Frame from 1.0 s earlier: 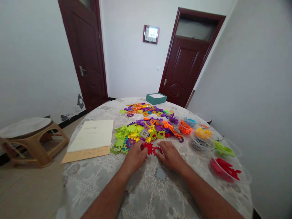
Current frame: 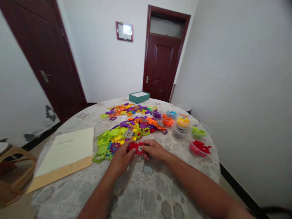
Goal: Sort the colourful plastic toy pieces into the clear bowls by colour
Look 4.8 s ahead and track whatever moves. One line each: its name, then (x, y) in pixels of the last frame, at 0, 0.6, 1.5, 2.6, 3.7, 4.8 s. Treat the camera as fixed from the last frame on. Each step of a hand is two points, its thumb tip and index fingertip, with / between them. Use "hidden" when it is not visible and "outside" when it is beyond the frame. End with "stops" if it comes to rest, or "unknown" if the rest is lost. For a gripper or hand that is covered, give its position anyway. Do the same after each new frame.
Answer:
red square frame piece: (141, 148) (148, 144) hidden hidden hidden hidden
red gear piece: (133, 147) (143, 146) hidden hidden hidden hidden
purple block piece: (119, 158) (119, 158) (119, 158) (126, 151) (115, 143) (123, 144)
left hand: (136, 148)/(136, 142) (140, 147)/(139, 141) (112, 138)/(111, 135) (107, 139)/(110, 138) (118, 142)/(117, 140) (127, 144)/(126, 138)
right hand: (140, 148)/(138, 149) (148, 143)/(146, 145) (206, 138)/(201, 135) (126, 153)/(125, 152) (131, 148)/(128, 146) (149, 163)/(146, 155)

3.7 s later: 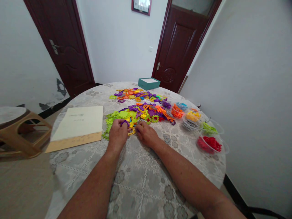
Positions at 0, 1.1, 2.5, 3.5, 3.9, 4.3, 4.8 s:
purple block piece: (125, 123) (133, 126) (140, 134) (143, 135) (142, 135) (149, 138) (172, 98)
grey solid square tile: hidden (155, 153) (174, 133) hidden hidden hidden hidden
left hand: (127, 123)/(126, 121) (136, 127)/(135, 121) (144, 135)/(143, 128) (148, 137)/(145, 126) (148, 137)/(145, 124) (150, 143)/(151, 128) (136, 125)/(137, 123)
right hand: (139, 132)/(135, 129) (156, 148)/(154, 140) (176, 133)/(175, 128) (152, 139)/(148, 129) (143, 136)/(142, 134) (149, 142)/(148, 139) (172, 99)/(170, 97)

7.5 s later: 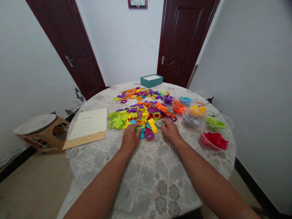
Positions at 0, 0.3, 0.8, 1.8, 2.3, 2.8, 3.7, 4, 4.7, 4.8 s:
grey lattice square piece: (159, 123) (160, 123) (160, 122) (144, 131) (135, 131) (129, 129) (133, 128) stops
purple gear piece: (149, 134) (149, 134) (149, 134) (151, 137) (152, 138) (153, 133) (157, 127) (156, 128) (154, 131) (154, 131)
lime green gear piece: hidden hidden (134, 137) (142, 141) stops
left hand: (140, 129)/(140, 127) (137, 128)/(137, 125) (130, 133)/(131, 128) (140, 135)/(141, 132) (133, 128)/(132, 132) (131, 128)/(132, 130) (133, 130)/(134, 126) (133, 133)/(134, 125) (136, 131)/(136, 126) (136, 131)/(136, 126)
right hand: (164, 126)/(161, 121) (163, 124)/(162, 121) (162, 123)/(162, 119) (148, 135)/(145, 131) (152, 142)/(149, 136) (154, 139)/(151, 135) (155, 128)/(154, 125) (156, 130)/(154, 125) (154, 131)/(151, 128) (154, 131)/(151, 128)

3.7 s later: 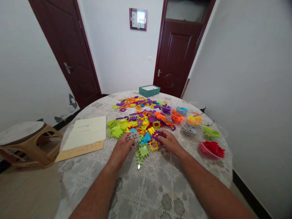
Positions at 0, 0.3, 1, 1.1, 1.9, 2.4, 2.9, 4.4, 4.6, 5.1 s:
grey lattice square piece: (134, 137) (135, 135) (137, 136) (137, 136) (170, 121) hidden hidden hidden hidden hidden
purple gear piece: (158, 136) (157, 136) (155, 140) (155, 140) (155, 141) (155, 141) (155, 139) (164, 108) hidden hidden
lime green gear piece: (143, 151) (143, 151) (143, 151) (143, 151) (143, 151) (143, 151) (143, 149) (138, 143) (136, 144) (133, 139)
left hand: (135, 139)/(135, 134) (135, 142)/(136, 134) (138, 139)/(137, 134) (139, 139)/(137, 134) (143, 140)/(142, 136) (139, 142)/(138, 138) (145, 154)/(144, 142) (138, 147)/(138, 138) (138, 146)/(138, 139) (137, 140)/(136, 136)
right hand: (157, 137)/(155, 133) (157, 138)/(155, 133) (155, 140)/(152, 137) (155, 139)/(152, 137) (168, 128)/(165, 124) (188, 122)/(188, 121) (155, 144)/(155, 138) (166, 110)/(165, 107) (154, 131)/(151, 129) (149, 141)/(146, 137)

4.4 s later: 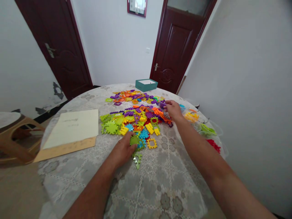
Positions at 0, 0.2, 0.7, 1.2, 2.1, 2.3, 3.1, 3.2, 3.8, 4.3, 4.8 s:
lime green gear piece: (135, 141) (133, 142) (130, 136) (138, 138) (129, 136) (135, 139) (122, 133) (122, 133) (127, 135) (132, 139) (126, 136)
lime green triangle piece: (137, 160) (137, 160) (137, 160) (137, 160) (144, 140) (142, 140) hidden hidden hidden hidden hidden
left hand: (135, 145)/(136, 136) (136, 145)/(135, 136) (134, 138)/(133, 133) (140, 144)/(141, 134) (133, 139)/(130, 133) (140, 143)/(139, 135) (123, 135)/(117, 132) (123, 137)/(118, 134) (127, 138)/(124, 135) (135, 143)/(135, 135) (127, 138)/(124, 133)
right hand: (165, 107)/(164, 103) (153, 128)/(149, 126) (147, 139)/(144, 135) (144, 140)/(141, 133) (145, 148)/(141, 137) (143, 146)/(140, 136) (137, 151)/(134, 145) (139, 149)/(135, 144) (153, 133)/(151, 130) (143, 138)/(142, 136) (138, 127)/(140, 124)

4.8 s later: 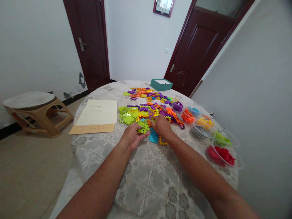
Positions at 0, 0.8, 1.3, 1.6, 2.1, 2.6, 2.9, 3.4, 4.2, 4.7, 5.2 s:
lime green gear piece: (143, 127) (143, 127) (145, 127) (149, 127) (164, 133) (159, 136) (160, 139) (160, 141) (161, 140) (222, 123) (224, 132)
small lime green gear piece: hidden (154, 127) (153, 126) (157, 128) (172, 133) (166, 136) hidden hidden hidden hidden hidden
left hand: (143, 128)/(140, 124) (144, 131)/(144, 124) (149, 131)/(149, 124) (155, 132)/(153, 122) (163, 135)/(159, 129) (157, 136)/(158, 131) (158, 139)/(159, 130) (157, 145)/(164, 134) (160, 143)/(162, 132) (162, 135)/(157, 128) (163, 136)/(157, 130)
right hand: (152, 121)/(153, 120) (158, 126)/(158, 124) (151, 128)/(151, 122) (150, 130)/(152, 123) (169, 135)/(171, 130) (162, 139)/(163, 134) (162, 141)/(162, 135) (161, 147)/(160, 139) (160, 146)/(160, 139) (220, 128)/(221, 122) (230, 132)/(228, 125)

